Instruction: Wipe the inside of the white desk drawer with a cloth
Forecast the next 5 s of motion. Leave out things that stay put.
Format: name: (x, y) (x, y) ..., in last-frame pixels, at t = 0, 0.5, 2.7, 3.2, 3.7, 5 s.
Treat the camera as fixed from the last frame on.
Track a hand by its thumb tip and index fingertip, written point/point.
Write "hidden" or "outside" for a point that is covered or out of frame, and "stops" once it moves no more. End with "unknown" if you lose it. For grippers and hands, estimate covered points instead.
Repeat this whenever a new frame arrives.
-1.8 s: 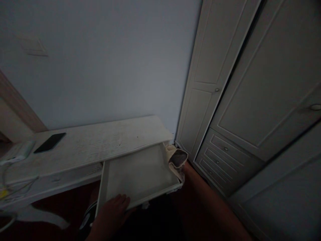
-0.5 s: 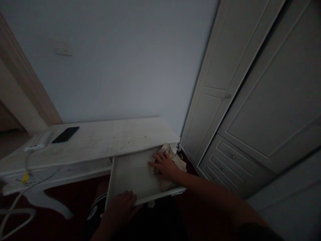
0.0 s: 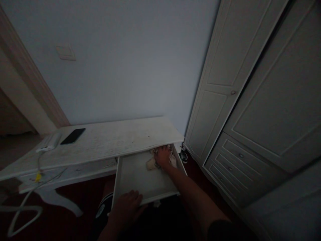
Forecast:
beige patterned cloth: (161, 160) (132, 169) (126, 207) (154, 198) (181, 187) (171, 190)
left hand: (143, 204)/(141, 200) (143, 204)/(141, 202) (123, 218)/(123, 194) (153, 195)/(153, 189) (186, 185)/(182, 180) (172, 190)/(174, 184)
right hand: (155, 153)/(159, 146) (125, 166)/(126, 154) (129, 212)/(119, 198) (189, 171)/(186, 170) (188, 175)/(186, 179) (192, 170)/(187, 176)

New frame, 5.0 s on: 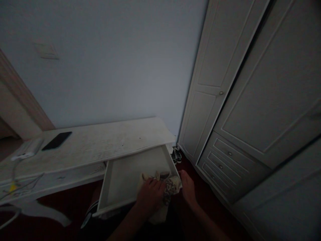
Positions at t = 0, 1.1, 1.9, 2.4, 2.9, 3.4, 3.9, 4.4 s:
beige patterned cloth: (160, 193) (136, 172) (140, 175) (161, 174) (112, 189) (144, 183) (157, 175) hidden
white desk drawer: (136, 175) (140, 163) (137, 166) (139, 164) stops
left hand: (162, 192)/(165, 186) (131, 171)/(138, 166) (143, 185)/(146, 184) (169, 174)/(170, 172) (108, 195)/(119, 188) (147, 192)/(152, 187) (158, 176)/(160, 176) unknown
right hand: (182, 171)/(177, 177) (171, 161)/(171, 161) (169, 159)/(170, 160) (171, 157)/(171, 159) stops

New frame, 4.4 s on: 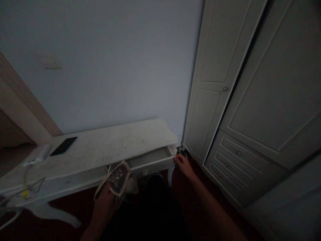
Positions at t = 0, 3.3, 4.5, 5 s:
beige patterned cloth: hidden hidden (120, 185) (147, 184)

